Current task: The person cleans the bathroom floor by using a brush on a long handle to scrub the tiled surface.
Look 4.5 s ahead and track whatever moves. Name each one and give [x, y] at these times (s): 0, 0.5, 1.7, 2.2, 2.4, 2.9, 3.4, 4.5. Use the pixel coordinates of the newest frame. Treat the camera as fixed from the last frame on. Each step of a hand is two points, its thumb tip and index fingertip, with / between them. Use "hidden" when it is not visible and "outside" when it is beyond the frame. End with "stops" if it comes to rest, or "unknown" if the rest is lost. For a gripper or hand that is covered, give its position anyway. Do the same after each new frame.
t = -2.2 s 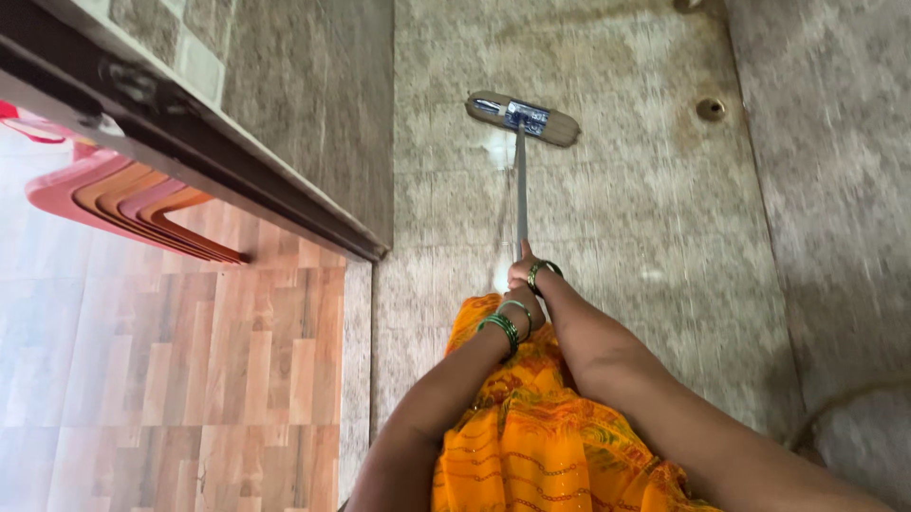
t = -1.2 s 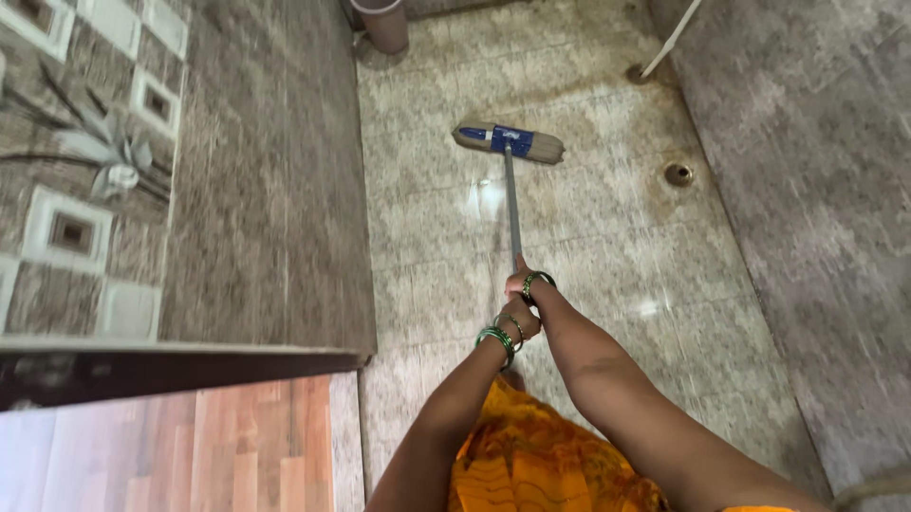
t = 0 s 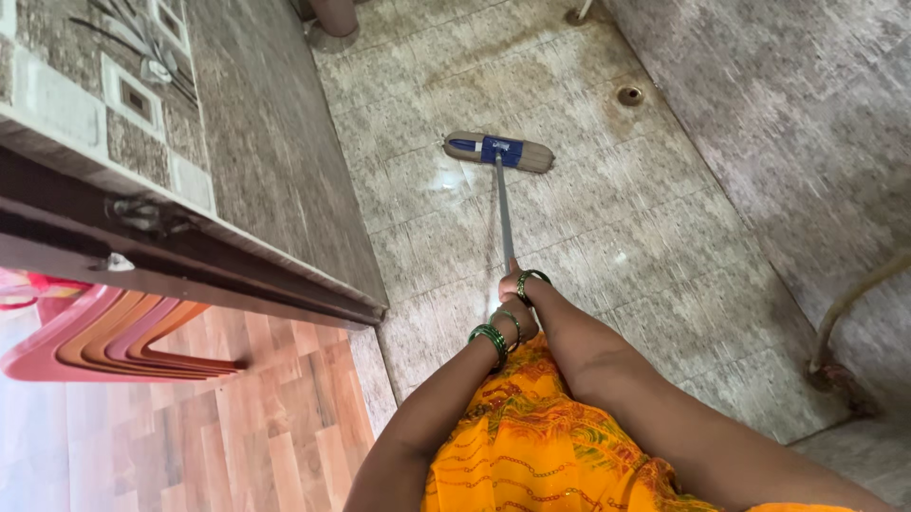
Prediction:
long-handled floor brush with blue and grey head: [498, 159] [515, 106] [506, 137] [501, 149] [522, 119] [551, 43] [539, 81] [545, 150]
left hand: [529, 330]/[524, 320] [532, 270]/[510, 252] [501, 314]/[497, 307] [496, 319]/[492, 314] [520, 281]/[503, 255] [556, 205]/[532, 187] [545, 258]/[518, 229] [515, 336]/[512, 302]
right hand: [499, 298]/[518, 259] [504, 245]/[526, 207] [472, 277]/[481, 276] [472, 281]/[479, 284] [489, 254]/[494, 253] [519, 185]/[530, 191] [509, 221]/[529, 220] [492, 281]/[496, 288]

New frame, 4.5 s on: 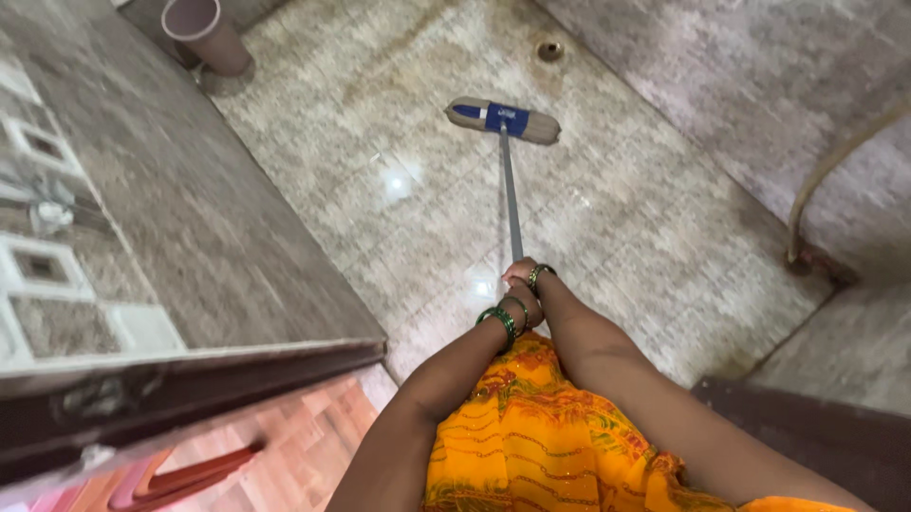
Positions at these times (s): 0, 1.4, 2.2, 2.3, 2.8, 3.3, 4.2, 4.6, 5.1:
long-handled floor brush with blue and grey head: [504, 129] [515, 173] [510, 128] [509, 107] [505, 97] [519, 186] [531, 107] [534, 58] [539, 122]
left hand: [537, 320]/[522, 287] [536, 351]/[517, 327] [546, 311]/[518, 281] [547, 291]/[515, 259] [541, 289]/[513, 259] [531, 376]/[513, 341] [556, 289]/[523, 258] [560, 249]/[538, 222] [556, 315]/[526, 287]
right hand: [497, 275]/[502, 280] [500, 315]/[504, 319] [510, 275]/[513, 276] [510, 258]/[512, 260] [506, 258]/[511, 259] [501, 341]/[508, 340] [514, 258]/[525, 257] [523, 219]/[536, 218] [517, 286]/[532, 282]

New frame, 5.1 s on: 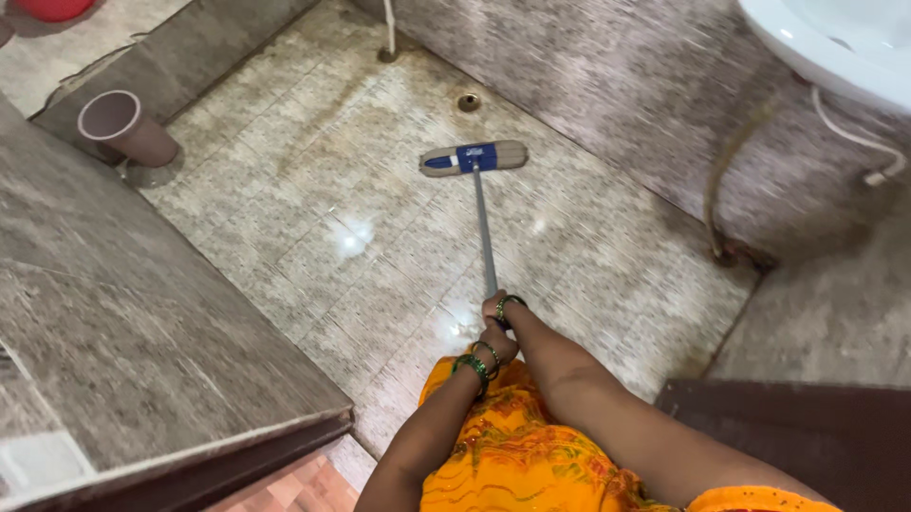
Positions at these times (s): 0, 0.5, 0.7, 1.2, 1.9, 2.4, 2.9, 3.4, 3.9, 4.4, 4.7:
long-handled floor brush with blue and grey head: [475, 165] [484, 225] [485, 213] [459, 139] [471, 159] [477, 204] [452, 152] [433, 102] [455, 138] [434, 192] [423, 160]
left hand: [518, 342]/[487, 319] [551, 381]/[524, 365] [551, 374]/[523, 364] [532, 302]/[531, 311] [533, 316]/[534, 321] [554, 338]/[555, 344] [531, 290]/[533, 297] [531, 240]/[525, 244] [541, 275]/[539, 276] [551, 301]/[552, 308] [537, 280]/[532, 290]
right hand: [479, 320]/[493, 313] [500, 374]/[514, 360] [504, 371]/[519, 356] [497, 301]/[514, 279] [500, 311]/[511, 312] [524, 338]/[532, 339] [499, 290]/[504, 290] [493, 238]/[498, 238] [504, 273]/[507, 273] [520, 309]/[526, 306] [508, 285]/[513, 284]

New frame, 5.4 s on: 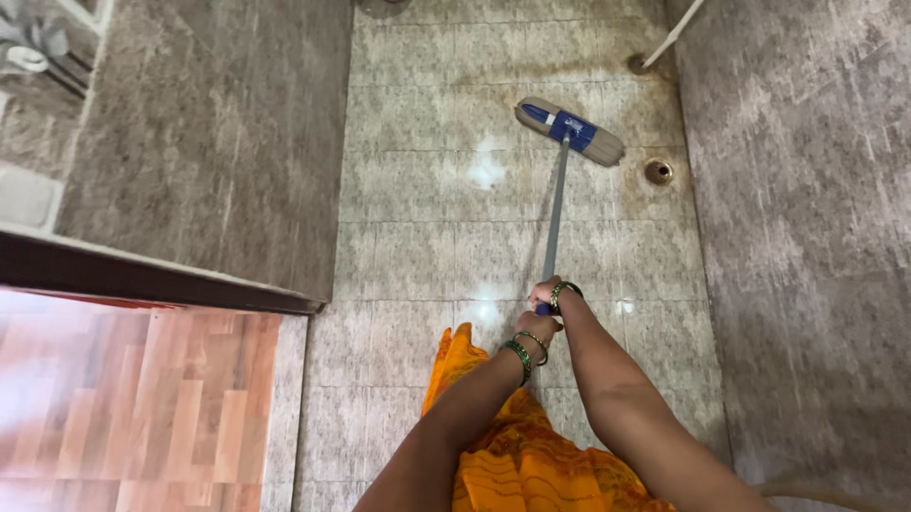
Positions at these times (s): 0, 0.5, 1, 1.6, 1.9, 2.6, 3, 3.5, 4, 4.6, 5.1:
long-handled floor brush with blue and grey head: [567, 139] [508, 221] [494, 219] [518, 108] [510, 101] [496, 235] [489, 214] [476, 113] [482, 129] [474, 263] [460, 200]
left hand: [560, 326]/[550, 325] [534, 404]/[533, 407] [545, 400]/[546, 406] [575, 273]/[579, 275] [576, 265]/[569, 274] [598, 377]/[596, 380] [594, 357]/[599, 359] [550, 237]/[557, 237] [551, 272]/[558, 271] [541, 390]/[548, 377] [562, 322]/[561, 325]
right hand: [528, 297]/[531, 300] [508, 375]/[512, 378] [516, 373]/[522, 376] [545, 265]/[551, 265] [538, 257]/[544, 258] [556, 368]/[564, 366] [555, 358]/[562, 358] [525, 249]/[537, 249] [533, 275]/[542, 276] [545, 385]/[553, 383] [522, 332]/[530, 332]

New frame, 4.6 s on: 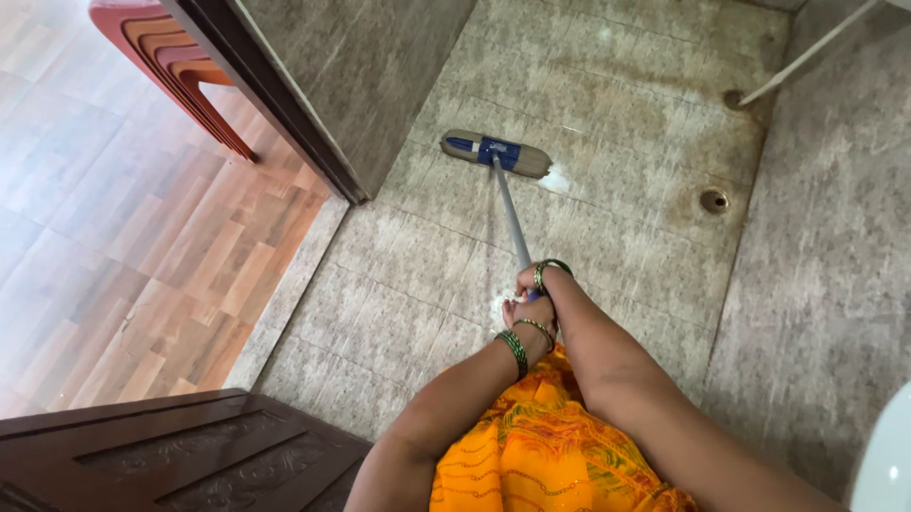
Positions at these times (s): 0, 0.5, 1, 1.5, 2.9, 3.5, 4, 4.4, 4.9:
long-handled floor brush with blue and grey head: [495, 161] [507, 111] [527, 39] [527, 64] [550, 15] [540, 52] [533, 97] [542, 69] [573, 6]
left hand: [508, 296]/[519, 289] [551, 253]/[551, 259] [560, 204]/[555, 204] [553, 244]/[550, 241] [552, 162]/[533, 145] [532, 213]/[509, 188] [516, 252]/[509, 245] [516, 229]/[505, 211] [554, 146]/[540, 133]
right hand: [514, 296]/[521, 299] [513, 248]/[520, 251] [518, 166]/[528, 176] [517, 201]/[518, 206] [520, 131]/[539, 149] [502, 174]/[523, 187] [495, 200]/[499, 224] [496, 178]/[504, 198] [529, 118]/[534, 140]

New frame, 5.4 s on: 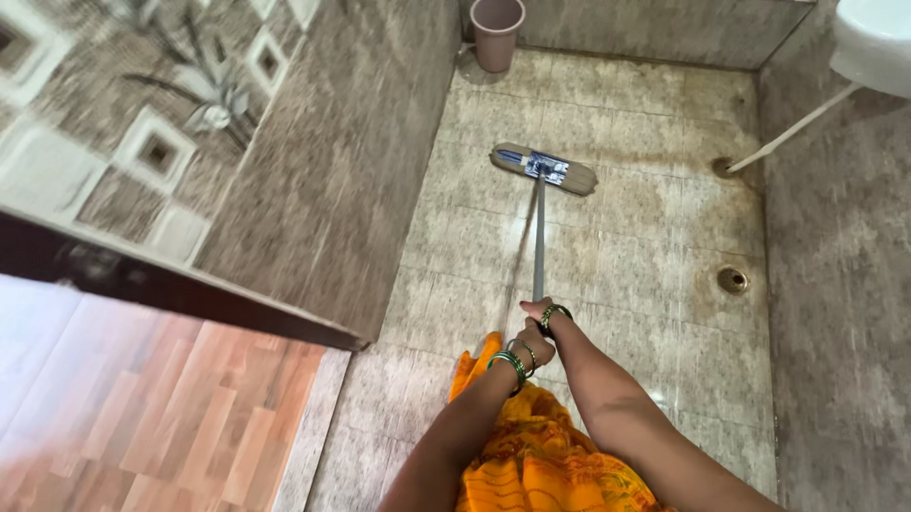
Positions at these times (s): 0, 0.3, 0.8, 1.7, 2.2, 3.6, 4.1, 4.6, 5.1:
long-handled floor brush with blue and grey head: [542, 175] [536, 240] [533, 264] [550, 159] [555, 189] [550, 181] [561, 157] [535, 229] [532, 253]
left hand: [549, 347]/[533, 326] [534, 417]/[514, 385] [545, 439]/[540, 434] [571, 322]/[545, 295] [558, 353]/[532, 327] [551, 351]/[532, 325] [549, 325]/[530, 304] [524, 403]/[507, 384] [523, 424]/[518, 410]
right hand: [514, 299]/[529, 312] [500, 359]/[513, 374] [506, 382]/[517, 395] [530, 290]/[540, 300] [521, 319]/[533, 328] [513, 308]/[524, 318] [517, 284]/[538, 295] [481, 369]/[496, 376] [488, 386]/[499, 391]

